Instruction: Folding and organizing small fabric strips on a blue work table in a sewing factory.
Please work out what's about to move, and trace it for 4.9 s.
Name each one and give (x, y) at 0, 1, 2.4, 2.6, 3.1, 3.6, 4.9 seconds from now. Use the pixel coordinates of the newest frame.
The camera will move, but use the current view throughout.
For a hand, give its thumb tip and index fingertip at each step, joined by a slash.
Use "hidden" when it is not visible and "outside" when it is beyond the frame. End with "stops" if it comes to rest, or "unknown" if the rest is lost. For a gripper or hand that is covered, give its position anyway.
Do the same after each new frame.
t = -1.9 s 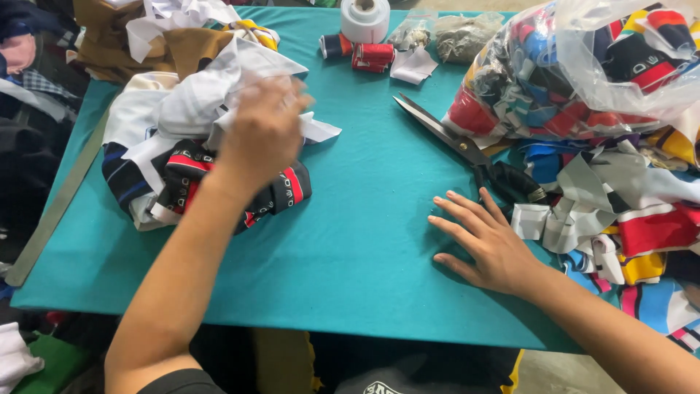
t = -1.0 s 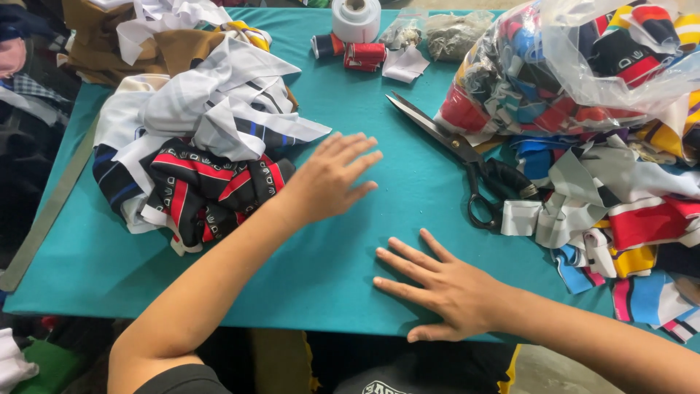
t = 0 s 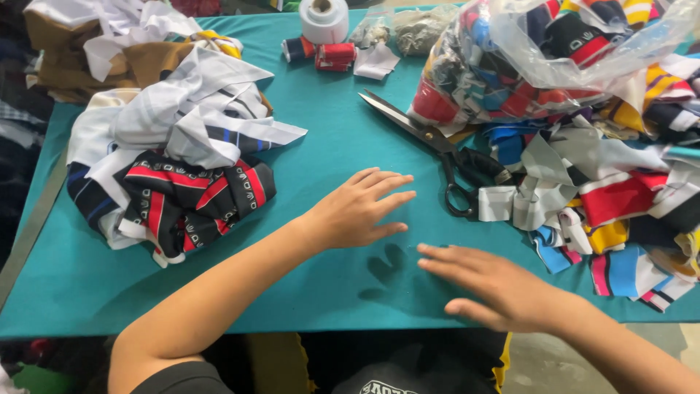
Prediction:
black and white fabric strip: (540, 187) (563, 178) (492, 209) (455, 218) (415, 199) (412, 176) (421, 179)
left hand: (405, 230)/(412, 196) (547, 170)/(567, 161) (482, 232)/(482, 219) (429, 219)/(429, 212) (369, 185)/(371, 188) (351, 152)/(364, 155) (352, 159)/(355, 164)
right hand: (449, 310)/(422, 264) (590, 186)/(599, 173) (488, 230)/(483, 217) (476, 228)/(466, 214) (445, 224)/(428, 203) (453, 199)/(437, 202) (453, 207)/(435, 195)

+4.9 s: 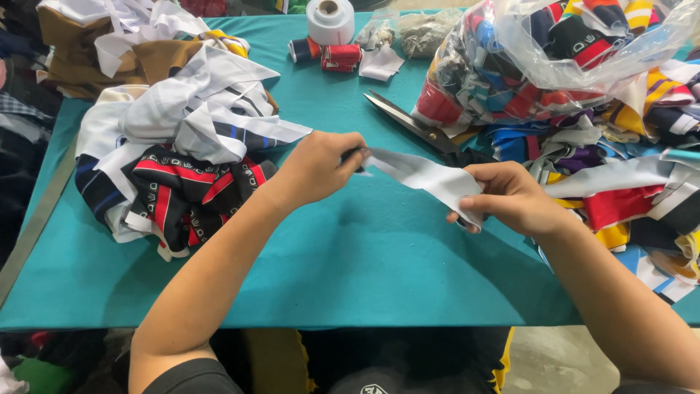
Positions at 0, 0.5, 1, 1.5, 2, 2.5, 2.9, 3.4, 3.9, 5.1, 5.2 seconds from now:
black and white fabric strip: (427, 177) (447, 212) (443, 202) (443, 213) (429, 190) (441, 188) (441, 180) (441, 175) (417, 165) (417, 233) (415, 230)
left hand: (359, 156)/(362, 161) (427, 191)/(414, 182) (440, 200)/(441, 163) (446, 186)/(471, 166) (426, 169)/(438, 160) (449, 161)/(451, 155) (446, 152)/(445, 143) (443, 154)/(437, 148) (407, 127)/(386, 130) (407, 232)/(412, 230) (402, 223)/(408, 220)
right hand: (459, 204)/(441, 192) (464, 172)/(457, 162) (461, 159)/(453, 160) (438, 177)/(447, 168) (438, 181)/(455, 184) (440, 175)/(441, 185) (430, 186)/(423, 183) (424, 205)/(421, 206) (423, 203)/(410, 211) (428, 238)/(433, 248) (432, 237)/(438, 249)

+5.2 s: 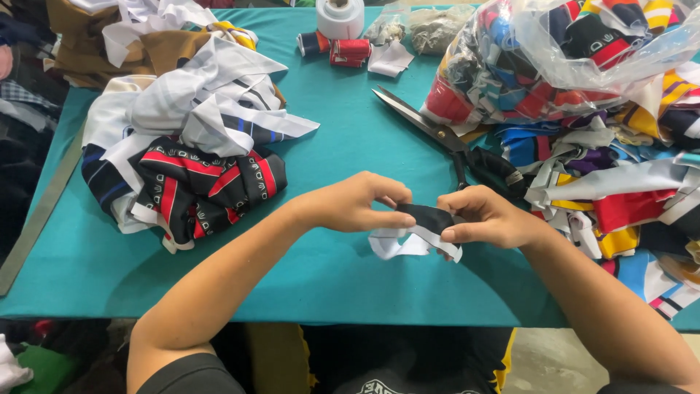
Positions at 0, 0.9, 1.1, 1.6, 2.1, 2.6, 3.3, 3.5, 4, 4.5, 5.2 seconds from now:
black and white fabric strip: (422, 228) (392, 212) (387, 221) (411, 223) (403, 215) (403, 221) (402, 219) (400, 214) (399, 215) (396, 206) (396, 205)
left hand: (410, 220)/(415, 218) (353, 188)/(338, 197) (346, 210)/(334, 210) (416, 227)/(426, 195) (393, 211)/(391, 209) (418, 233)/(426, 194) (405, 220)/(406, 211) (402, 212)/(398, 208) (405, 217)/(400, 208) (401, 206)/(398, 201) (393, 199)/(400, 189)
right hand: (439, 235)/(445, 247) (437, 218)/(430, 234) (434, 225)/(428, 237) (432, 231)/(430, 240) (421, 216)/(421, 225) (410, 226)/(421, 237) (413, 219)/(408, 221) (419, 217)/(416, 214) (420, 212)/(414, 208) (424, 193)/(425, 170) (422, 194)/(423, 169)

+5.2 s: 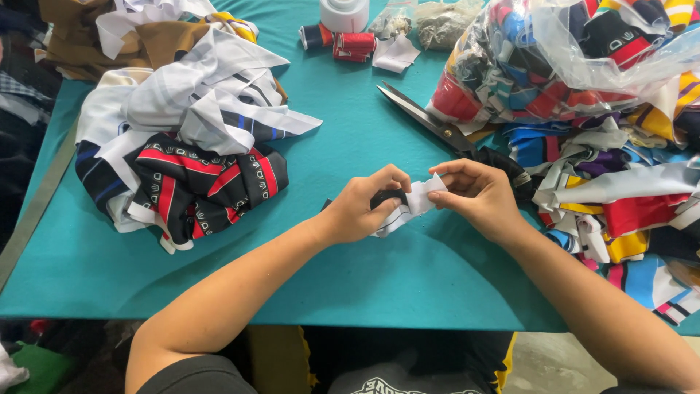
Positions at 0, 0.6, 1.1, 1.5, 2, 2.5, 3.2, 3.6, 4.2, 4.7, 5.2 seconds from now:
black and white fabric strip: (400, 207) (402, 213) (402, 213) (402, 218) (401, 218) (401, 221) (396, 224) (398, 226) (413, 195) (415, 194) (417, 184)
left hand: (397, 201)/(405, 191) (407, 203)/(411, 199) (403, 195)/(419, 189) (411, 209)/(409, 201) (412, 202)/(416, 204) (413, 206)/(407, 195) (415, 206)/(401, 197) (415, 209)/(405, 204) (397, 187)/(398, 186) (405, 199)/(395, 201) (383, 188)/(373, 198)
right hand: (427, 196)/(429, 171) (430, 185)/(425, 183) (429, 183)/(423, 181) (419, 196)/(417, 193) (422, 191)/(422, 186) (414, 200)/(410, 200) (411, 213)/(405, 202) (411, 215)/(406, 209) (456, 167)/(450, 165) (454, 163)/(449, 164) (485, 144)/(482, 140)

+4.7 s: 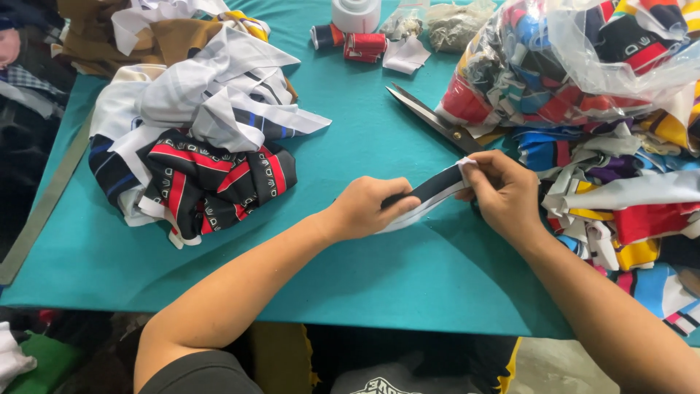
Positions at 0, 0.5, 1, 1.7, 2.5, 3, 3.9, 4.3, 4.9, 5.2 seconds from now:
black and white fabric strip: (424, 195) (427, 185) (416, 179) (414, 154) (418, 162) (416, 169) (403, 175) (375, 184) (340, 195) (332, 194)
left hand: (414, 200)/(404, 202) (393, 188)/(383, 197) (338, 205)/(322, 212) (328, 150)/(309, 158) (337, 171)/(336, 173) (336, 184)/(333, 180) (331, 193)/(329, 191) (326, 194)/(330, 186) (325, 190)/(330, 186) (327, 183)/(331, 189)
right hand: (464, 165)/(459, 165) (496, 147)/(493, 142) (505, 143)/(499, 146) (515, 145)/(514, 145) (523, 142)/(518, 140) (517, 140)/(515, 136) (483, 133)/(483, 137) (385, 154)/(389, 149) (331, 183)/(333, 181) (332, 182)/(327, 182)

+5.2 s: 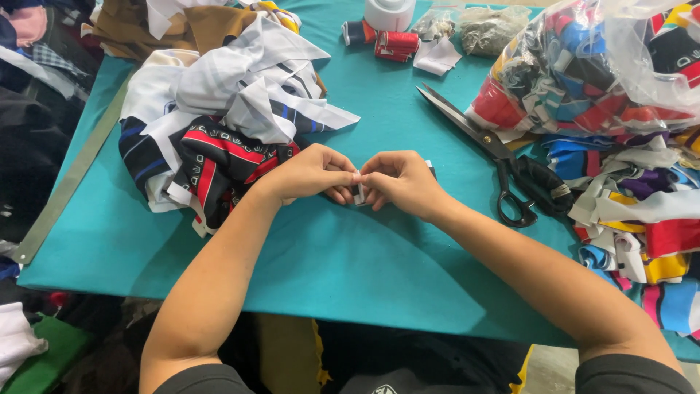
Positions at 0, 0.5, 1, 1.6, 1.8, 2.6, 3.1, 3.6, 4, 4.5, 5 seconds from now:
black and white fabric strip: (362, 192) (372, 194) (388, 187) (461, 211) (463, 210) (447, 205) (438, 190) (439, 180) (435, 175) (439, 172) (448, 168)
left hand: (358, 181)/(361, 187) (361, 191)/(364, 186) (367, 178)/(380, 179) (445, 209)/(456, 178) (450, 205)/(456, 190) (423, 196)/(427, 192) (408, 174)/(416, 173) (405, 164)/(417, 163) (402, 159)/(397, 150) (399, 160)/(397, 153) (404, 172)/(402, 167)
right hand: (364, 179)/(358, 179) (382, 172)/(379, 159) (383, 195)/(378, 188) (446, 210)/(444, 211) (458, 212)/(450, 210) (457, 205)/(453, 202) (462, 199)/(460, 195) (466, 190)/(464, 185) (464, 191)/(464, 184) (466, 184)/(469, 176) (487, 162)/(484, 159)

